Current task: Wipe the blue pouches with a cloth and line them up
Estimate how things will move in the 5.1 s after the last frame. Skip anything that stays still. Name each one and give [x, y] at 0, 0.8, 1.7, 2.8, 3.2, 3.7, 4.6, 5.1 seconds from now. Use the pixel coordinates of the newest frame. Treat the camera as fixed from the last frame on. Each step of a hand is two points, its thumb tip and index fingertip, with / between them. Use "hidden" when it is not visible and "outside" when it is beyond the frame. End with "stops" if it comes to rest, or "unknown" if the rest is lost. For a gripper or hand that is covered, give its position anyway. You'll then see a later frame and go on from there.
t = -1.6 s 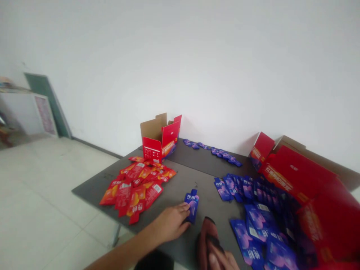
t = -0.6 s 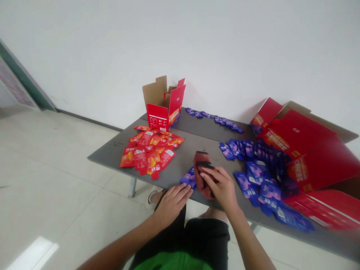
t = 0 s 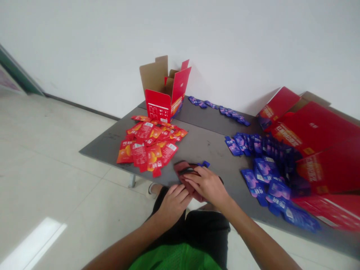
reddish-brown cloth: [186, 175] [190, 169] [188, 172] [198, 161] [234, 171] [236, 192] [214, 174] [207, 164]
blue pouch: [197, 175] hidden [196, 176] [194, 178] [201, 176] [196, 177] [201, 183] [203, 185]
left hand: [190, 200]/[196, 192] [190, 199]/[196, 193] [189, 198]/[196, 193] [190, 198]/[197, 191] [203, 174]/[201, 167] [207, 167]/[206, 165] [203, 208]/[207, 200] [200, 203]/[207, 200]
right hand: [193, 173]/[189, 168] [195, 170]/[191, 165] [193, 173]/[189, 168] [198, 166]/[195, 162] [237, 172]/[237, 163] [240, 194]/[238, 185] [216, 180]/[211, 171] [207, 169]/[203, 164]

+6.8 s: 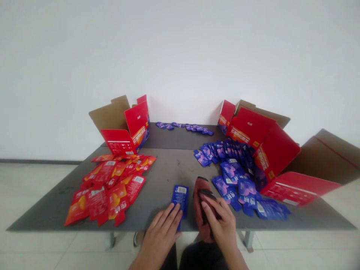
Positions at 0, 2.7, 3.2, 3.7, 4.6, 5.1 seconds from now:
reddish-brown cloth: [202, 205] hidden hidden [207, 203] [165, 198] [166, 185]
blue pouch: [169, 127] [170, 126] [182, 140] [176, 183] [172, 190] [164, 202]
left hand: [176, 226]/[182, 213] [177, 130]/[173, 126] [187, 149]/[185, 143] [180, 210]/[180, 189] [181, 233]/[176, 218] [179, 233]/[177, 215]

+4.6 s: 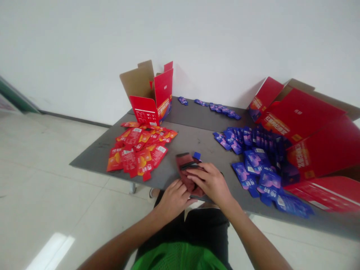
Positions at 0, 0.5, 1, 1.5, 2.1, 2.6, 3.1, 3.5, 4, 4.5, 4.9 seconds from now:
reddish-brown cloth: [187, 170] [188, 159] [184, 168] [186, 166] [194, 148] [196, 147] [194, 148] [196, 147] [194, 148] [192, 150] [188, 163]
blue pouch: [194, 165] [186, 175] [194, 163] [195, 162] [192, 169] [192, 170] [192, 172] [192, 170] [192, 170] [192, 171] [189, 176]
right hand: [193, 177]/[188, 171] [191, 164]/[186, 160] [189, 169]/[185, 166] [189, 167]/[184, 163] [194, 153]/[191, 151] [195, 151]/[192, 148] [194, 151]/[191, 148] [196, 150]/[194, 147] [194, 150]/[193, 148] [193, 152]/[191, 149] [188, 166]/[185, 162]

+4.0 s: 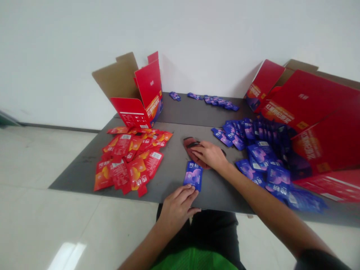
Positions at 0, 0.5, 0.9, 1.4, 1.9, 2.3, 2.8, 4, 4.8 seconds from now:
reddish-brown cloth: [192, 150] [191, 152] [187, 168] [225, 169] [232, 191] [232, 192] [231, 183] [191, 165] [201, 153]
blue pouch: [193, 175] [193, 177] [190, 183] [196, 175] [191, 175] [204, 165] [201, 168] [195, 185] [197, 180]
left hand: [201, 210]/[199, 192] [201, 210]/[198, 192] [202, 210]/[198, 194] [198, 168]/[195, 161] [200, 164]/[196, 158] [203, 177]/[205, 174] [202, 205]/[201, 188] [193, 210]/[199, 204] [190, 210]/[200, 204]
right hand: [193, 153]/[191, 149] [192, 155]/[190, 152] [188, 172]/[184, 168] [227, 169]/[223, 159] [235, 191]/[232, 180] [236, 191]/[233, 181] [234, 180]/[231, 170] [194, 170]/[189, 164] [200, 157]/[197, 153]

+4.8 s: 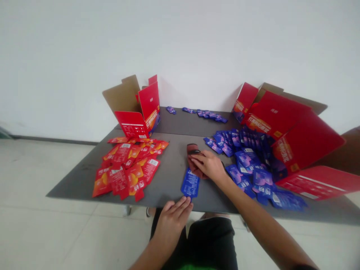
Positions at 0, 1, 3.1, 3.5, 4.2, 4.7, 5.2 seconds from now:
reddish-brown cloth: [194, 158] [220, 183] hidden hidden hidden [219, 186] [189, 183]
blue pouch: [191, 183] [190, 196] hidden hidden hidden hidden hidden
blue pouch: [171, 110] [171, 110] [171, 110] [172, 109] [187, 130] [188, 175] [184, 187]
left hand: [184, 210]/[193, 205] [184, 214]/[192, 206] [186, 122]/[181, 117] [184, 114]/[176, 109] [200, 143]/[194, 137] [196, 211]/[198, 189] [191, 213]/[195, 204]
right hand: [193, 162]/[190, 158] [223, 183]/[221, 175] unknown

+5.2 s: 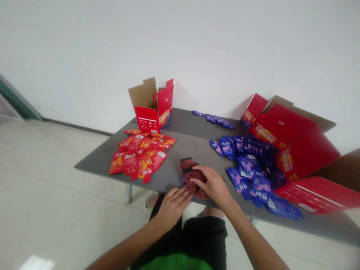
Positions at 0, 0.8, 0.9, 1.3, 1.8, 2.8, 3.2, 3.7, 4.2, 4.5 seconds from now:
reddish-brown cloth: [191, 175] [191, 156] [190, 156] [193, 155] [193, 157] [190, 157] [196, 151] [212, 178] [220, 179] [219, 179]
blue pouch: [186, 180] [188, 173] [187, 175] [187, 173] [185, 174] [185, 175] [188, 172] [193, 178] [190, 175] [189, 172]
left hand: [189, 202]/[194, 195] [186, 200]/[193, 196] [186, 200]/[193, 196] [186, 199]/[192, 196] [186, 199]/[192, 196] [186, 198]/[192, 196] [187, 200]/[193, 197] [185, 199]/[192, 191] [187, 162]/[186, 164] [191, 163]/[191, 156]
right hand: [193, 180]/[193, 171] [190, 160]/[188, 156] [190, 161]/[187, 155] [193, 159]/[191, 154] [192, 160]/[189, 155] [191, 163]/[187, 157] [196, 154]/[194, 149] [215, 179]/[216, 171] [223, 179]/[226, 173] [224, 179]/[226, 172]

